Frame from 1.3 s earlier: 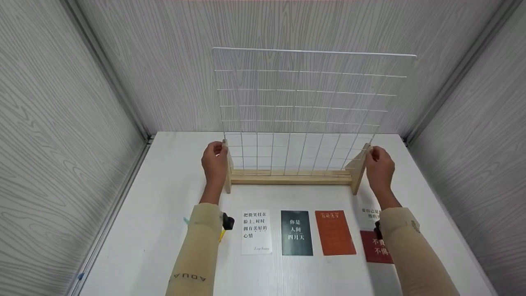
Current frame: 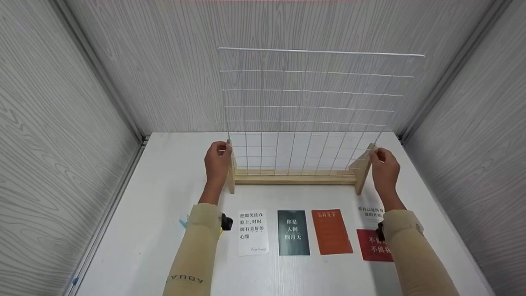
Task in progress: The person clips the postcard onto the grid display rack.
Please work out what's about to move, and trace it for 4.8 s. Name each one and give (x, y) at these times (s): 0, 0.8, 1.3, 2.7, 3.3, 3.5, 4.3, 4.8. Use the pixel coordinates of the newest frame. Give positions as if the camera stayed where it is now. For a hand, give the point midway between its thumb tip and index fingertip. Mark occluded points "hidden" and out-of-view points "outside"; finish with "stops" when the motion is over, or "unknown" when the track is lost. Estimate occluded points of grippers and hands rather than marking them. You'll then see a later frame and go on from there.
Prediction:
left hand: (225, 141) (217, 152) (208, 177) (198, 210) (202, 210) (202, 212) (208, 210) (209, 207)
right hand: (369, 146) (359, 160) (316, 179) (258, 205) (257, 207) (257, 209) stops

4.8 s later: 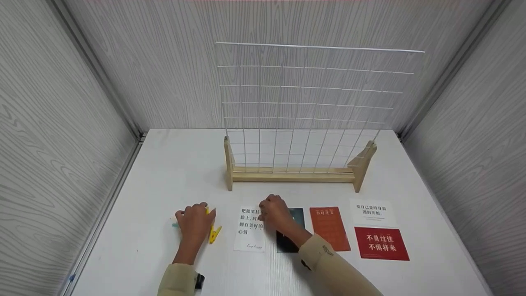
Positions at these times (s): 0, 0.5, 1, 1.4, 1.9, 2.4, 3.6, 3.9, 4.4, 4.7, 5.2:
white postcard with four lines of black text: (251, 228) (250, 227) (256, 232) (256, 232) (253, 225) (254, 218) (257, 199) (257, 199) (257, 196) (257, 194) (259, 182)
yellow clothespin: (208, 211) (207, 208) (210, 205) (212, 204) (219, 197) (230, 184) (237, 172) (239, 172) (238, 168) (239, 166) (236, 152)
left hand: (207, 204) (208, 201) (211, 198) (213, 197) (220, 189) (228, 177) (236, 160) (239, 161) (235, 156) (236, 155) (230, 142)
right hand: (256, 208) (256, 206) (257, 203) (257, 203) (258, 198) (260, 192) (263, 174) (264, 173) (263, 171) (265, 168) (266, 157)

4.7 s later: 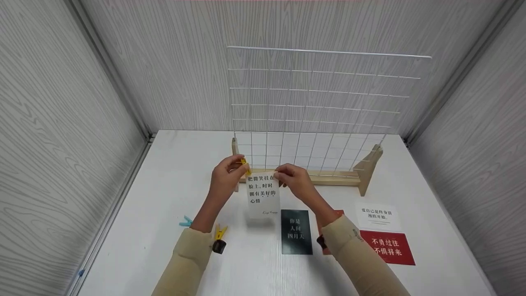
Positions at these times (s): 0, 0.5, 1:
white postcard with four lines of black text: (263, 195) (265, 183) (265, 162)
yellow clothespin: (246, 166) (244, 153) (246, 139)
left hand: (243, 156) (237, 143) (238, 130)
right hand: (271, 170) (272, 158) (274, 141)

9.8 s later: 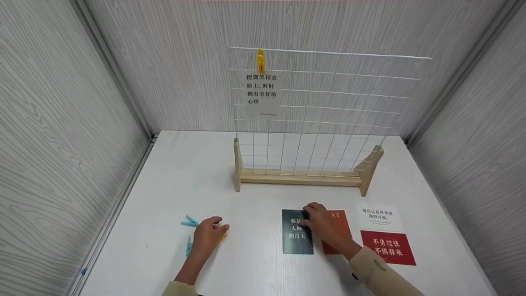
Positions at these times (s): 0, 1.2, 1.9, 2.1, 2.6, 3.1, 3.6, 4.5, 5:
yellow clothespin: (224, 236) (222, 228) (225, 223) (224, 223) (222, 224) (230, 226) (233, 227) stops
left hand: (222, 218) (224, 222) (226, 216) (226, 217) (228, 216) (230, 213) (232, 216) (233, 214) (235, 217)
right hand: (297, 211) (296, 213) (297, 211) (298, 210) (301, 206) (305, 202) stops

